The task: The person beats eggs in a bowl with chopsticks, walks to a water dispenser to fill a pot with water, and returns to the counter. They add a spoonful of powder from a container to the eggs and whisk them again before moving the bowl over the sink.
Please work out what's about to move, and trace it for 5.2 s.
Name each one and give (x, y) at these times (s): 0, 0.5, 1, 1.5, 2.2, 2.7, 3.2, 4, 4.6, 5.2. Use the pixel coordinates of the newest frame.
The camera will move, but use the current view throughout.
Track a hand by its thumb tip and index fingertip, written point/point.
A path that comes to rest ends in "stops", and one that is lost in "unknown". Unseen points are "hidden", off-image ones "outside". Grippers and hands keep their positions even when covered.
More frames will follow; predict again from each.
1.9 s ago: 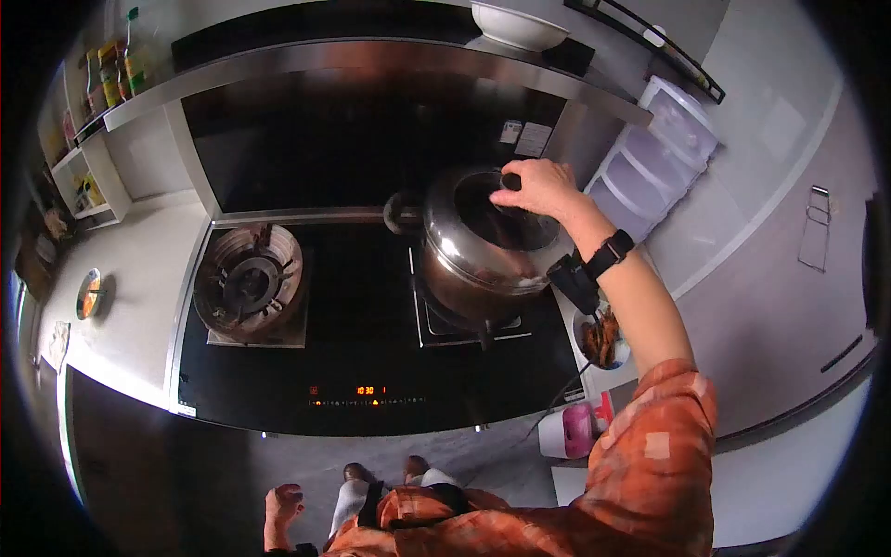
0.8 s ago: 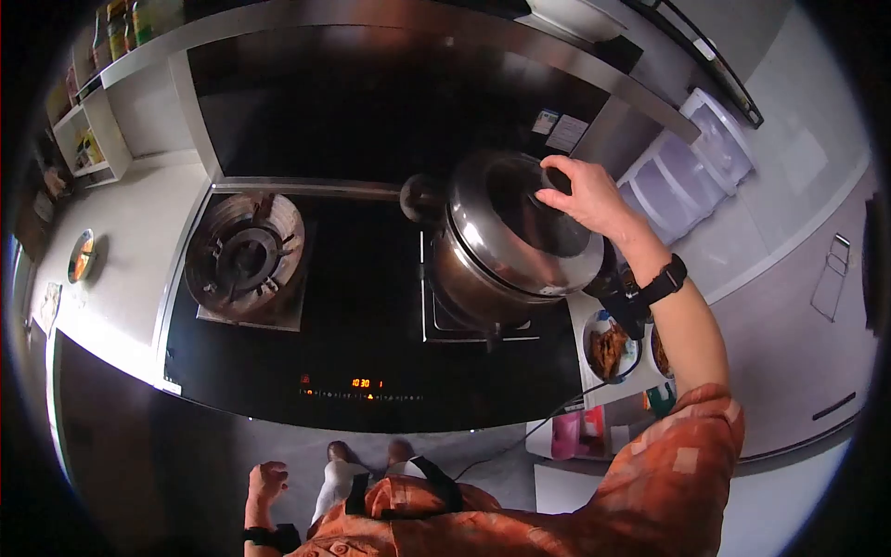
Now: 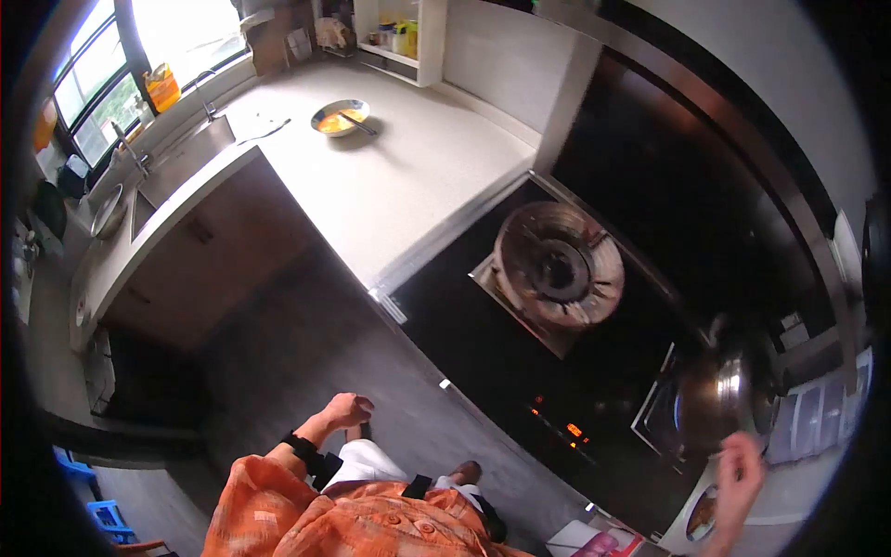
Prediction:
blue floral bowl of eggs: (340, 118) (340, 118) (340, 118) (339, 122) (329, 144) (326, 158) (333, 162) stops
pair of black chopsticks: (358, 124) (358, 124) (358, 124) (353, 114) (359, 142) (347, 158) (360, 167) (367, 169) (377, 163) (374, 163)
left hand: (368, 418)/(371, 409) (262, 323)/(268, 317) (261, 200)/(268, 197) (314, 125)/(324, 126) (301, 144)/(313, 146) (297, 156)/(312, 157) (303, 159)/(318, 162) stops
right hand: (731, 456)/(731, 443) (336, 254)/(340, 248) (362, 126)/(368, 129) (355, 109)/(359, 110) (371, 136)/(370, 138) (363, 149)/(359, 151) (365, 165)/(364, 166) (384, 162)/(383, 163) stops

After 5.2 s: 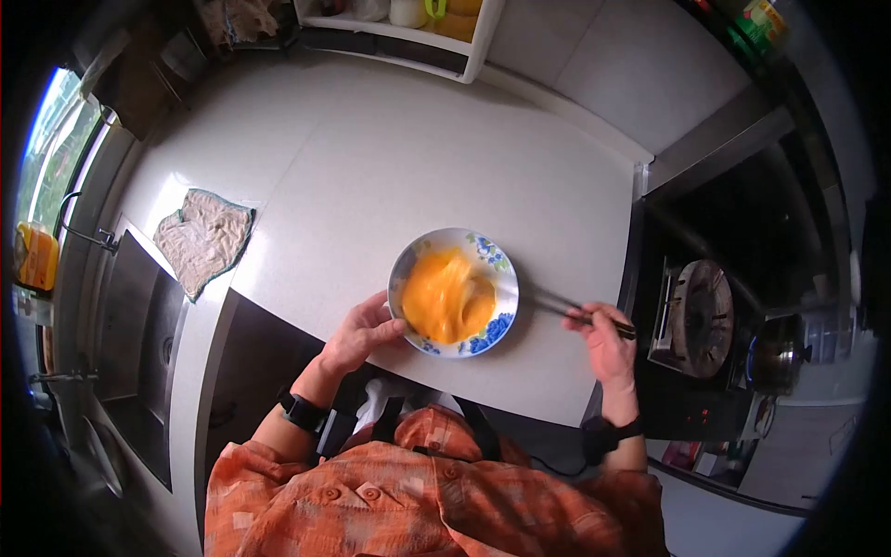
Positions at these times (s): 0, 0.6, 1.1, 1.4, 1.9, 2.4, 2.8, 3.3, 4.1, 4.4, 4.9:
pair of black chopsticks: (560, 308) (547, 336) (570, 314) (540, 337) (555, 320) (553, 307) (563, 304) (558, 317) (560, 305) (552, 323) (543, 330)
right hand: (601, 312)/(586, 307) (577, 340)/(562, 339) (609, 324)/(595, 322) (593, 320)/(579, 318) (599, 322)/(586, 319) (595, 317)/(583, 312) (609, 312)/(594, 310) (596, 324)/(583, 319) (606, 312)/(592, 308) (596, 316)/(581, 312) (581, 328)/(567, 328)

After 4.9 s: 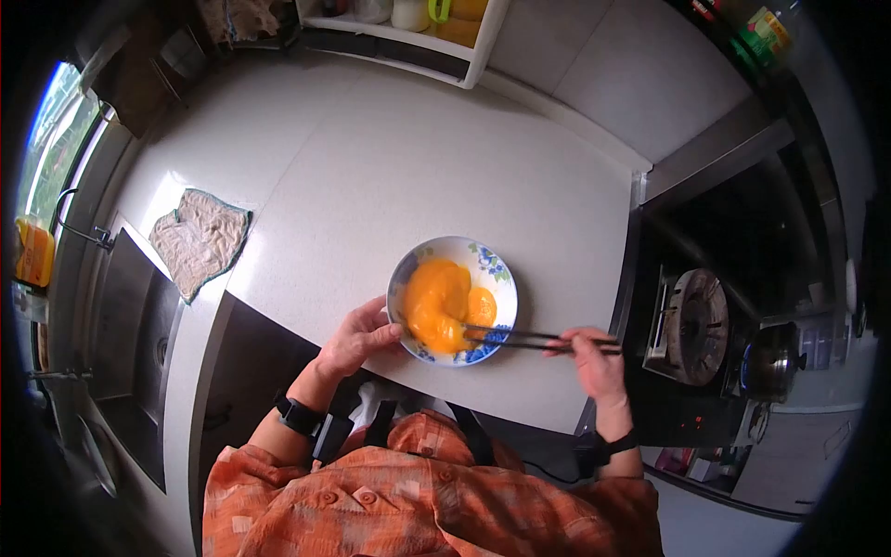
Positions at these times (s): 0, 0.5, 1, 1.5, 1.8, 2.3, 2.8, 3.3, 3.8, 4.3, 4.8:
pair of black chopsticks: (540, 340) (561, 314) (567, 340) (543, 340) (557, 316) (554, 327) (540, 340) (561, 341) (569, 338) (602, 366) (562, 337)
right hand: (578, 338)/(564, 338) (604, 320)/(590, 316) (602, 338)/(589, 337) (576, 336)/(562, 335) (590, 326)/(575, 322) (595, 322)/(581, 318) (578, 337)/(564, 337) (606, 345)/(592, 340) (648, 343)/(623, 343) (706, 342)/(686, 350) (676, 335)/(653, 341)

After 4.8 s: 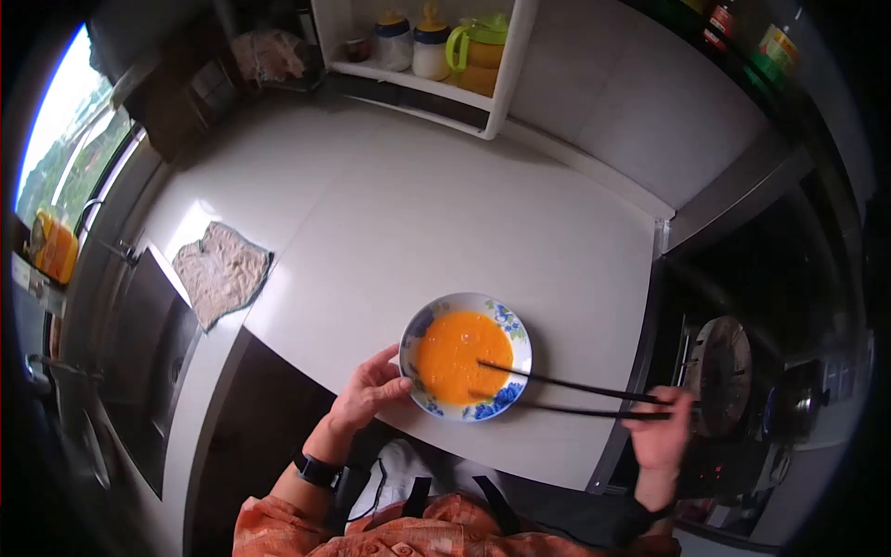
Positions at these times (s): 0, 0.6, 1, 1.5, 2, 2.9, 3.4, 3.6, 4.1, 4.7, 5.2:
pair of black chopsticks: (574, 397) (551, 381) (526, 379) (526, 379) hidden hidden hidden hidden hidden hidden hidden
left hand: (407, 381)/(409, 346) (388, 434)/(384, 402) (358, 486)/(353, 456) outside/(328, 541) outside unknown
right hand: (692, 393)/(667, 401) (605, 392)/(589, 387) (577, 412)/(563, 384) (434, 508)/(419, 493) outside unknown

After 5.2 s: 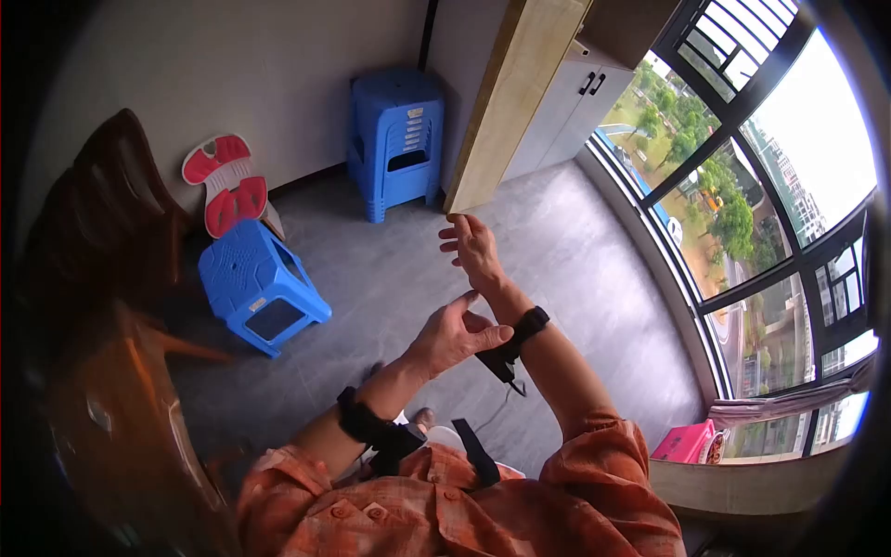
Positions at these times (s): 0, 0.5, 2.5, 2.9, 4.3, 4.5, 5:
left hand: (507, 334)/(487, 297) (511, 223)/(512, 231) unknown
right hand: (455, 217)/(447, 218) (495, 163)/(488, 167) unknown

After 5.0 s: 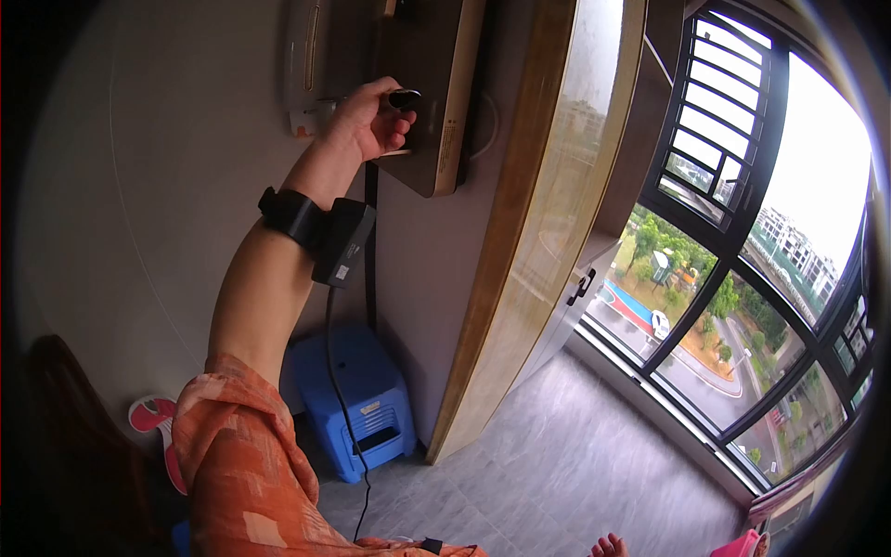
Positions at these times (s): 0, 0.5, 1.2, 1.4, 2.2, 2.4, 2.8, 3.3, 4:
small steel saucepan with handle: (337, 111) (335, 112) (330, 109) (336, 109) (370, 125) (374, 122) (373, 115) (386, 124) (392, 130)
left hand: (405, 86)/(401, 99) (403, 85)/(397, 98) (392, 85)/(391, 97) (387, 84)/(387, 98) (370, 83)/(372, 92) (365, 81)/(368, 90) (352, 74)/(343, 83) (359, 75)/(347, 83) (346, 75)/(325, 83)
right hand: (620, 540)/(606, 535) (617, 540)/(605, 534) (616, 542)/(601, 536) (612, 542)/(599, 538) (611, 551)/(597, 547) (610, 552)/(597, 549) outside/(595, 553) unknown

